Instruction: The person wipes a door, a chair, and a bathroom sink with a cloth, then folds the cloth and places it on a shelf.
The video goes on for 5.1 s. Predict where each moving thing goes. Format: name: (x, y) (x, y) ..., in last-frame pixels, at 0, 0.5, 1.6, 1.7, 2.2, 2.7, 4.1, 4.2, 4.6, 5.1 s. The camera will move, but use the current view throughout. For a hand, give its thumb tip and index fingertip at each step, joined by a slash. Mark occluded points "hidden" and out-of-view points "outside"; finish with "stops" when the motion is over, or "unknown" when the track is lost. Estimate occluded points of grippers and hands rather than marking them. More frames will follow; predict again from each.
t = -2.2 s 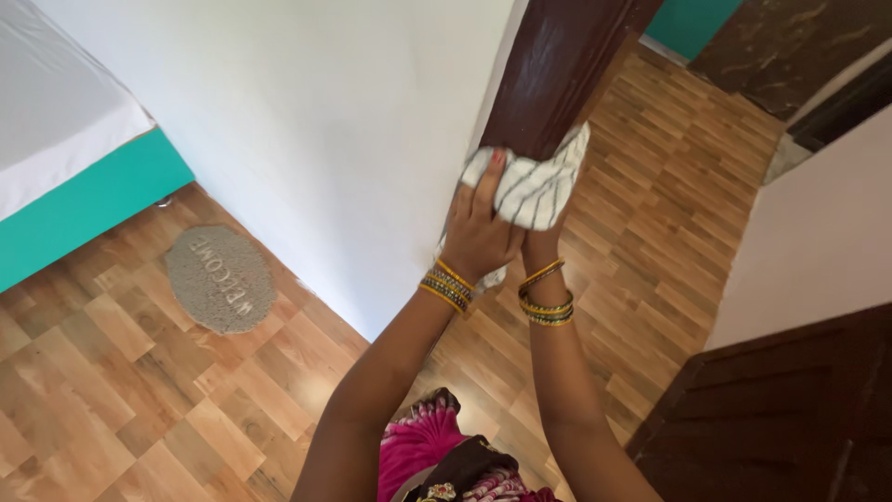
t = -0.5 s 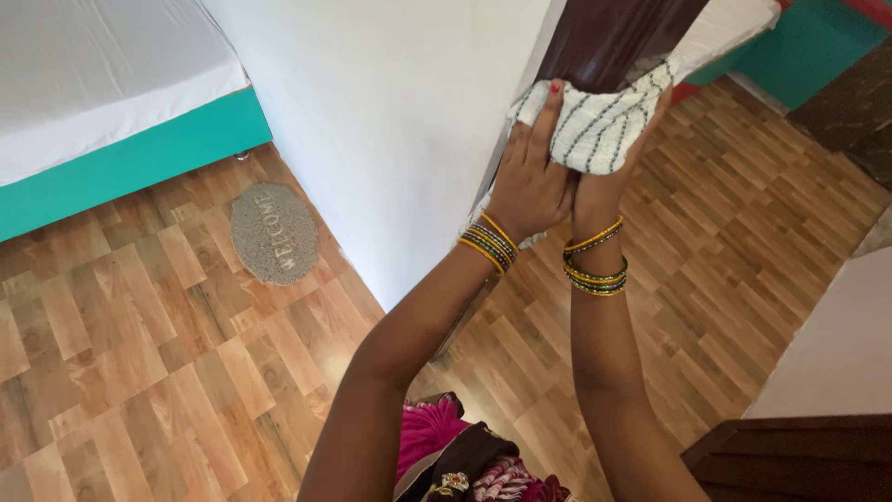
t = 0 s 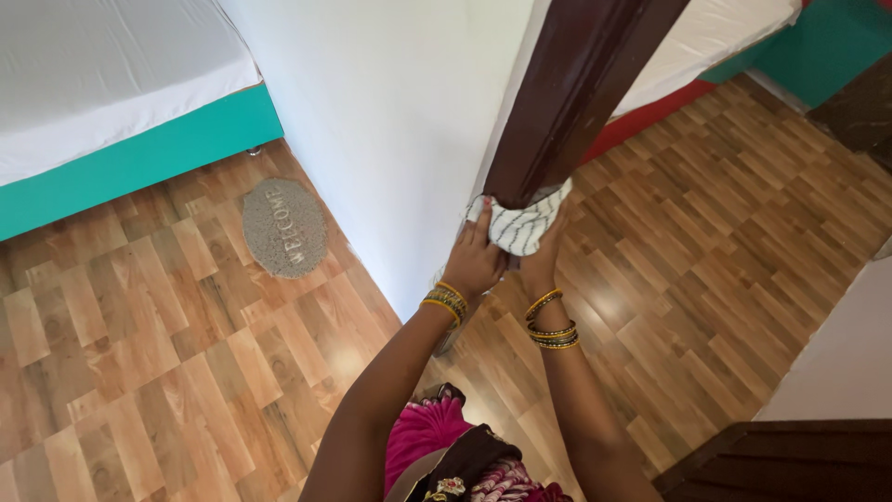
white cloth with dark stripes: (521, 223) (592, 97) (614, 165) (603, 161) (527, 225) (571, 192) (487, 224) (509, 206) (488, 233) (583, 140)
left hand: (509, 250)/(510, 222) (575, 127)/(579, 102) (584, 204)/(595, 163) (570, 197)/(582, 164) (509, 263)/(521, 223) (538, 240)/(554, 199) (451, 262)/(485, 222) (463, 248)/(499, 205) (453, 271)/(473, 245) (549, 180)/(556, 144)
right hand: (518, 215)/(553, 188) (608, 100)/(657, 62) (583, 179)/(633, 144) (574, 169)/(624, 133) (497, 235)/(533, 204) (541, 192)/(586, 161) (489, 227)/(513, 213) (499, 209)/(529, 191) (481, 241)/(508, 228) (573, 180)/(573, 164)

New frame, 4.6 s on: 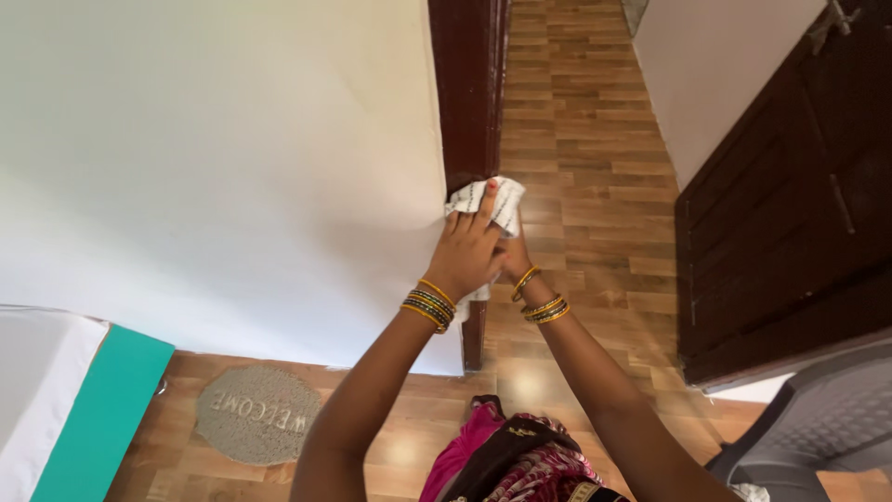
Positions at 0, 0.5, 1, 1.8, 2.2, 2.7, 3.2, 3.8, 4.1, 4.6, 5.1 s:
white cloth with dark stripes: (491, 205) (509, 68) (492, 164) (512, 178) (532, 80) (503, 208) (519, 184) (501, 300) (597, 352) (697, 345) (714, 294)
left hand: (507, 250)/(498, 219) (534, 106)/(513, 79) (522, 190)/(506, 168) (513, 194)/(505, 196) (534, 98)/(533, 94) (509, 225)/(500, 221) (518, 205)/(520, 181) (534, 318)/(537, 291) (590, 354)/(595, 327) (717, 365)/(721, 323) (697, 297)/(691, 272)
right hand: (487, 217)/(489, 192) (516, 106)/(498, 99) (499, 188)/(490, 172) (509, 192)/(517, 157) (528, 95)/(528, 65) (494, 205)/(506, 177) (501, 186)/(502, 160) (512, 317)/(510, 294) (599, 371)/(603, 345) (718, 398)/(728, 378) (740, 289)/(767, 272)

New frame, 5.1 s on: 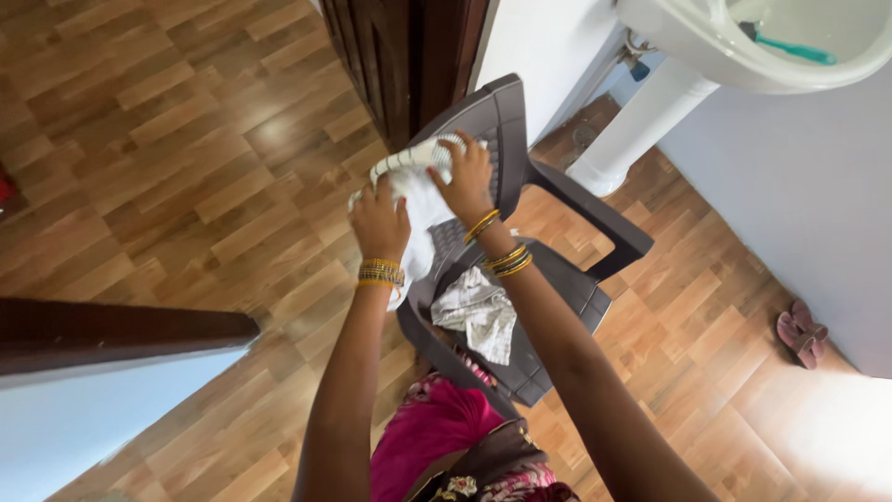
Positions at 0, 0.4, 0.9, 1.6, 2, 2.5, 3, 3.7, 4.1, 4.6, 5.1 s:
white cloth with dark stripes: (415, 188) (407, 199) (415, 191) (408, 196) (414, 209) (423, 223) (424, 179) (494, 125) (469, 144) (494, 135) (464, 182)
crumpled off-white patterned rag: (477, 312) (477, 312) (486, 289) outside outside stops
left hand: (404, 200)/(386, 177) (394, 204)/(384, 200) (397, 200)/(387, 197) (396, 212)/(371, 189) (391, 228)/(377, 197) (405, 204)/(399, 194) (437, 178)/(434, 155) (462, 182)/(451, 144) (438, 191)/(412, 165) (459, 181)/(451, 140) (466, 223)/(451, 196)
right hand: (432, 170)/(442, 142) (477, 242)/(485, 235) (482, 312)/(484, 297) outside (580, 101)/(570, 79) (417, 198)/(403, 159) (447, 135)/(441, 116) (495, 124)/(513, 81) (447, 177)/(431, 137) (484, 157)/(495, 102) (503, 201)/(483, 183)

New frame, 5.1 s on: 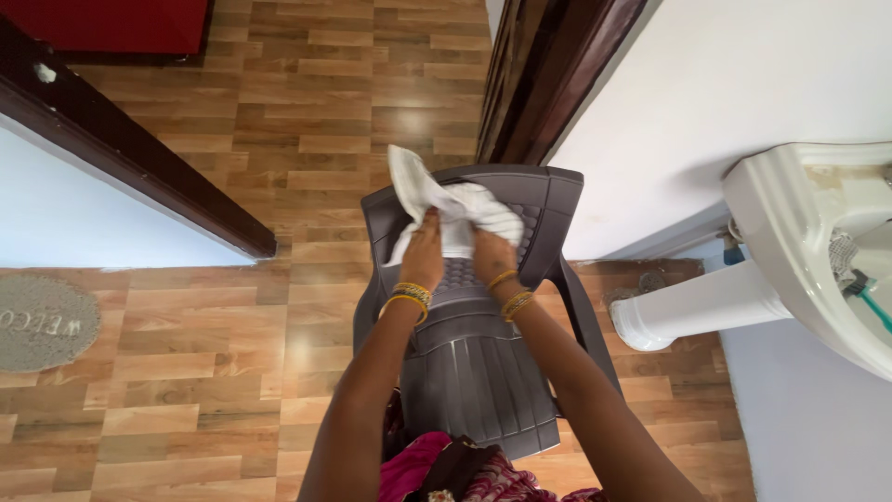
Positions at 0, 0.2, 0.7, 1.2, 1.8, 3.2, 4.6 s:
white cloth with dark stripes: (453, 209) (506, 220) (417, 218) (505, 199) (470, 252) (487, 197) (484, 226)
left hand: (431, 242)/(433, 214) (456, 236)/(459, 214) (394, 256)/(386, 230) (453, 209)/(429, 176) (433, 263)/(432, 261) (421, 229)/(431, 192) (431, 256)/(435, 228)
right hand: (479, 247)/(472, 222) (510, 247)/(510, 216) (408, 230)/(411, 209) (501, 217)/(508, 195) (459, 277)/(466, 258) (523, 221)/(529, 204) (521, 250)/(520, 236)

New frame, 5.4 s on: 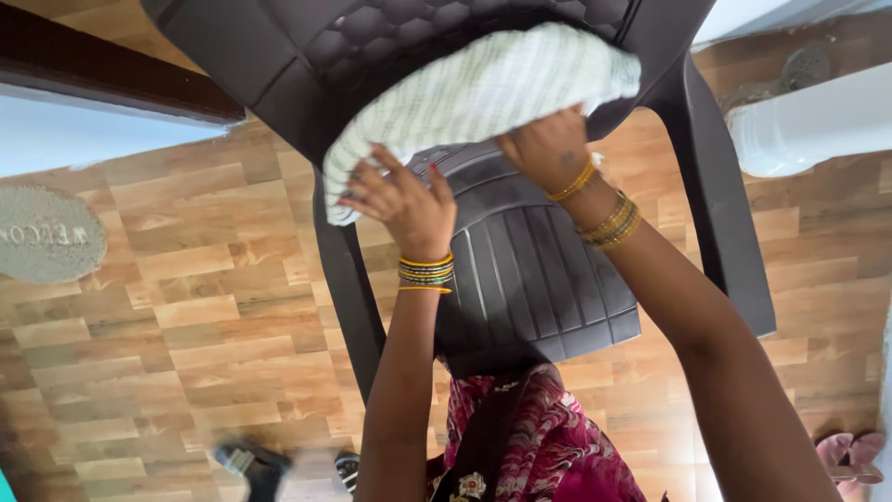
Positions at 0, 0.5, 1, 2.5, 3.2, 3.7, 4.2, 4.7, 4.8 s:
white cloth with dark stripes: (474, 95) (476, 169) (606, 70) (502, 202) (521, 284) (494, 274) (539, 279) (528, 310) (527, 311)
left hand: (431, 164)/(377, 146) (445, 217)/(409, 184) (538, 149)/(511, 107) (482, 233)/(473, 221) (502, 334)/(498, 321) (492, 317)/(489, 314) (528, 306)/(522, 303) (513, 353)/(510, 352) (506, 353)/(500, 350)
right hand: (495, 129)/(507, 95) (529, 159)/(524, 137) (565, 101)/(576, 62) (529, 202)/(523, 197) (538, 299)/(534, 285) (519, 294)/(519, 280) (571, 286)/(575, 275) (536, 336)/(542, 325) (536, 332)/(546, 326)

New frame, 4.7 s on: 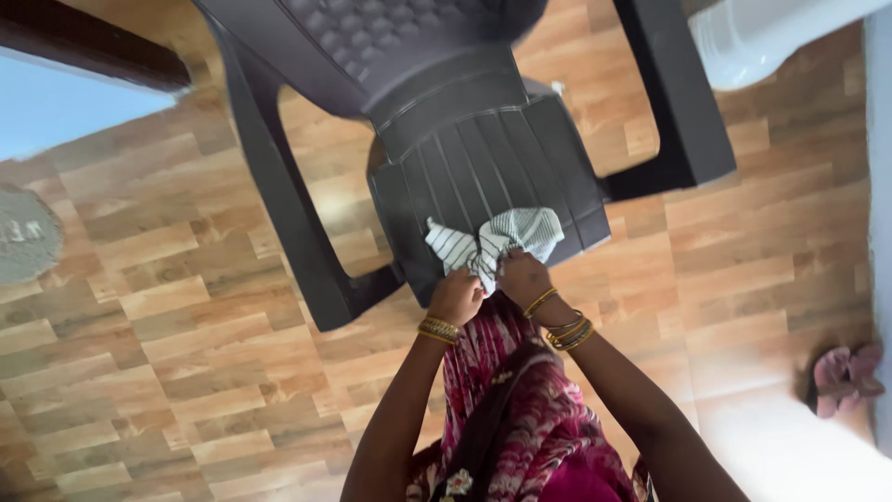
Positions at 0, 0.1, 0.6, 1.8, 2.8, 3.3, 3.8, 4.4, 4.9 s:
white cloth with dark stripes: (493, 243) (491, 242) (503, 256) (661, 182) (315, 208) (324, 245) (294, 136) (284, 212) (400, 249)
left hand: (481, 286)/(477, 285) (473, 285)/(467, 283) (488, 311)/(481, 305) (622, 262)/(626, 244) (326, 273)/(319, 272) (285, 269)/(278, 281) (263, 180)/(258, 163) (252, 252)/(248, 232) (373, 276)/(376, 257)
right hand: (503, 268)/(509, 259) (502, 263)/(513, 257) (504, 294)/(504, 271) (683, 203)/(680, 194) (357, 251)/(338, 242) (371, 249)/(344, 237) (317, 173)/(286, 161) (291, 239)/(265, 232) (432, 261)/(411, 247)

